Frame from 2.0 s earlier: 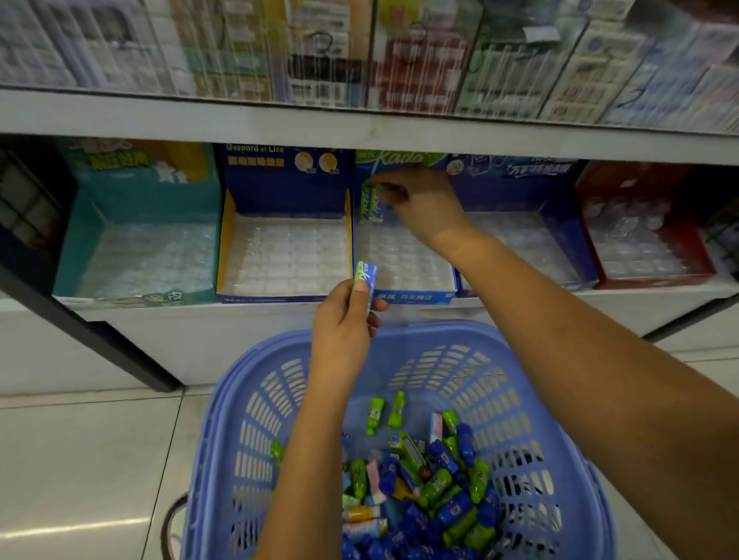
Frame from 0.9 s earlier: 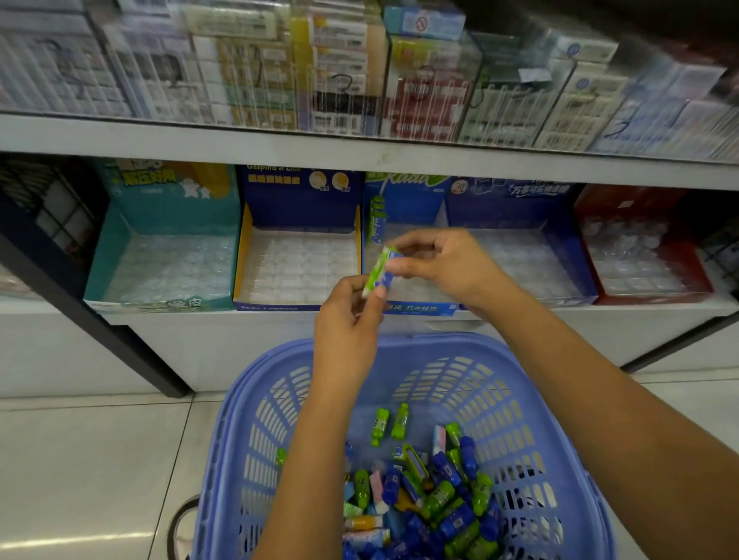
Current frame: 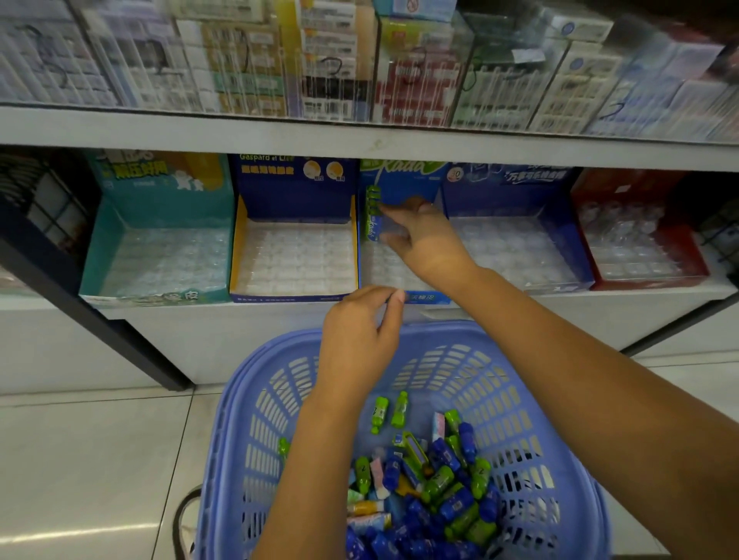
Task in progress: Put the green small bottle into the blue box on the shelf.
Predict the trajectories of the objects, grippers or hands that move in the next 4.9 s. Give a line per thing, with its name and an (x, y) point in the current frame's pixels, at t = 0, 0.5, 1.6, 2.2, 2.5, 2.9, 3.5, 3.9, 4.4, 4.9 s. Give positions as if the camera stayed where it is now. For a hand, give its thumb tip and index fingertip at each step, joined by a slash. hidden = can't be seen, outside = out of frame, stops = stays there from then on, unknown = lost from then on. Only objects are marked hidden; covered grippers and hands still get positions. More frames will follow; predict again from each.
flat lime-green case: hidden hidden (409, 414) (348, 243) (218, 202) (217, 218) stops
blue and green Kada pack: hidden hidden hidden (301, 320) (170, 260) (195, 276) (203, 243) (367, 216) (373, 225) (374, 231)
left hand: (399, 288)/(406, 295) (371, 476)/(369, 486) (345, 507)/(323, 509) (298, 318)/(306, 347) (174, 269)/(190, 287) (177, 273)/(188, 275) (186, 255)/(204, 264) (342, 257)/(335, 235) (354, 305)/(350, 276) (352, 307)/(348, 275)
right hand: (385, 230)/(380, 205) (414, 439)/(427, 440) (417, 412)/(410, 402) (361, 242)/(364, 224) (225, 193)/(225, 177) (213, 202)/(219, 197) (229, 220)/(204, 206) (363, 223)/(366, 195) (376, 223)/(379, 210) (376, 227)/(382, 221)

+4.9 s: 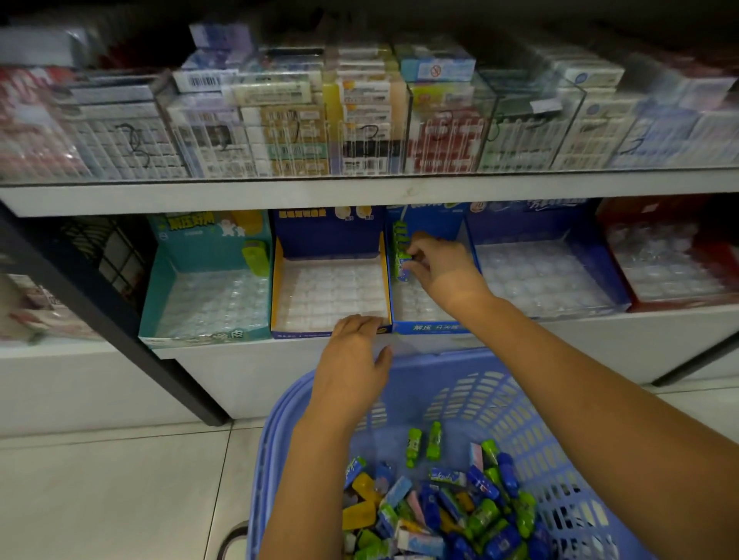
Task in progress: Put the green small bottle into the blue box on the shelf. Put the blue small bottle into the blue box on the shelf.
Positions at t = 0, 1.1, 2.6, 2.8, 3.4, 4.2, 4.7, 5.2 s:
small blue bottle: hidden hidden (501, 254) (541, 239) (480, 231) stops
small blue bottle: hidden hidden (406, 318) (458, 317) (524, 319) (528, 297) (537, 245) (495, 238)
left hand: (387, 339)/(381, 308) (445, 515)/(430, 492) (427, 309)/(426, 333) (480, 313)/(469, 331) (544, 315)/(529, 312) (537, 305)/(536, 299) (556, 313)/(526, 270) (543, 347)/(526, 291)
right hand: (405, 261)/(410, 254) (452, 514)/(451, 474) (516, 247)/(519, 229) (560, 225)/(564, 215) (496, 221)/(499, 217) (543, 274)/(527, 282) (547, 230)/(551, 226) (494, 228)/(501, 234)

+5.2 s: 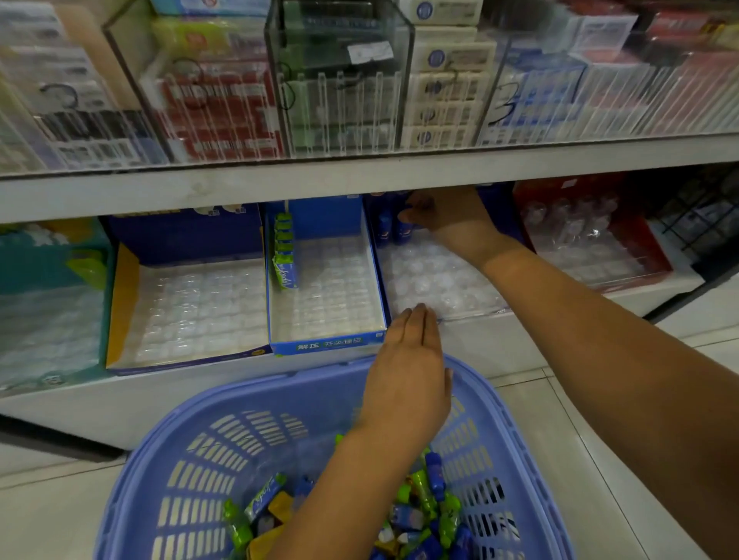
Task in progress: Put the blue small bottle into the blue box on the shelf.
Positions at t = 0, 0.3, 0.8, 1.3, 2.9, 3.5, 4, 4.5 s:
small green bottle: hidden hidden hidden hidden (393, 363) (491, 208) (483, 216) (481, 209)
small green bottle: hidden hidden hidden hidden (333, 401) (443, 314) (445, 318) (438, 285)
left hand: (448, 354)/(429, 290) (448, 348)/(442, 315) outside/(340, 544) (339, 529)/(336, 545) (379, 357)/(385, 349) (450, 285)/(468, 279) (447, 286)/(466, 284) (440, 262)/(442, 234)
right hand: (402, 214)/(412, 220) (406, 231)/(420, 219) (391, 491)/(398, 452) (389, 510)/(395, 471) (392, 368)/(379, 331) (506, 203)/(504, 195) (492, 205)/(490, 194) (462, 247)/(477, 250)

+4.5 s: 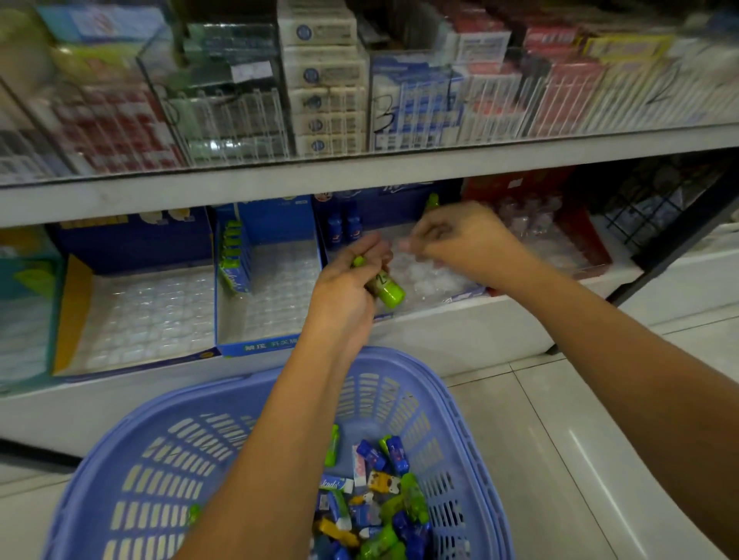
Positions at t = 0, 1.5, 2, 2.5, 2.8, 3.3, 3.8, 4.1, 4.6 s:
small green bottle: (380, 284) (410, 213) stops
small green bottle: hidden hidden hidden hidden hidden (360, 520) (334, 396) (381, 298) (407, 206)
small green bottle: hidden hidden hidden hidden hidden hidden (291, 427) (306, 386) (320, 363)
left hand: (379, 261)/(380, 235) (419, 303)/(406, 269) (322, 492)/(324, 487) (321, 540)/(316, 543) (320, 518)/(304, 533) (308, 484)/(299, 501) (319, 423)/(342, 424) (327, 359)/(346, 373) (316, 345)/(343, 347)
right hand: (398, 247)/(411, 249) (398, 218)/(413, 202) (373, 445)/(382, 450) (382, 508)/(393, 508) (342, 514)/(348, 523) (342, 512)/(355, 515) (348, 380)/(323, 364) (393, 285)/(397, 277) (399, 198)/(400, 195)

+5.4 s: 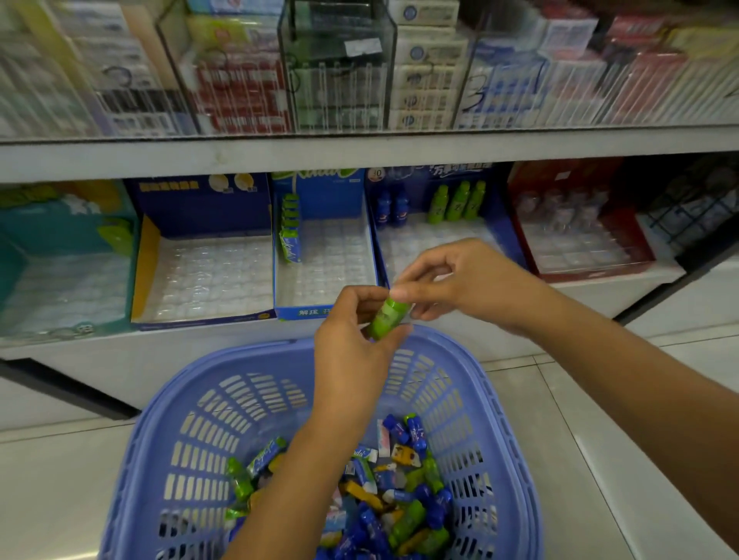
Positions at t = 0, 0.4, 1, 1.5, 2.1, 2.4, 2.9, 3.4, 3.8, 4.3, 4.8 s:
small green bottle: (389, 316) (423, 274) (484, 205) (482, 212) (476, 217) stops
small green bottle: hidden hidden hidden hidden hidden (374, 470) (363, 453) (336, 369) (351, 357) (363, 355) (382, 281)
small blue bottle: hidden hidden hidden hidden hidden hidden (403, 477) (389, 358) (395, 323) (428, 238) (422, 246)
left hand: (412, 319)/(391, 296) (436, 285)/(430, 265) (480, 310)/(463, 262) (477, 305)/(469, 275) (333, 539)/(332, 511) (383, 480)/(375, 485) (353, 439)/(344, 454) (359, 357)/(375, 362) (376, 340)/(383, 354) (377, 307)/(400, 325) (413, 264)/(418, 264)
right hand: (389, 296)/(393, 290) (438, 264)/(432, 251) (490, 193)/(490, 193) (470, 208)/(484, 197) (406, 515)/(411, 502) (386, 492)/(382, 488) (413, 493)/(415, 483) (386, 370)/(380, 340) (420, 312)/(397, 291) (444, 224)/(439, 211) (443, 226)/(429, 212)

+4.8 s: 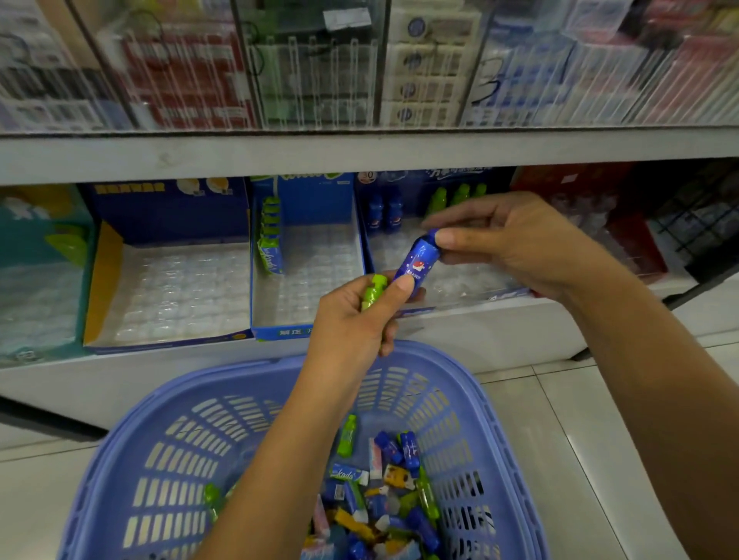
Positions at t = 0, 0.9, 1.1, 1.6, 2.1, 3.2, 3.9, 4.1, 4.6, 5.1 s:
small green bottle: (373, 296) (366, 294) (375, 280) (414, 263) (464, 219) stops
small blue bottle: (418, 261) (416, 211) stops
small green bottle: (322, 445) (322, 445) (322, 445) (322, 445) (322, 445) (322, 445) (334, 462) (336, 469) (309, 467) (345, 415)
small green bottle: (346, 435) (346, 435) (346, 435) (346, 435) (346, 435) (346, 435) (346, 435) (346, 435) (337, 449) (403, 389)
left hand: (409, 281)/(413, 280) (358, 279)/(400, 270) (373, 276)/(387, 255) (424, 264)/(417, 235) (447, 329)/(432, 275) (289, 535)/(289, 516) (320, 465)/(311, 437) (324, 472)/(329, 467) (321, 465)/(314, 457) (369, 414)/(365, 411)
right hand: (443, 239)/(427, 223) (411, 196)/(410, 182) (412, 201)/(413, 186) (425, 243)/(422, 227) (462, 209)/(465, 198) (346, 451)/(319, 434) (354, 453)/(337, 451) (350, 458)/(346, 469) (334, 443)/(346, 450) (412, 393)/(399, 360)

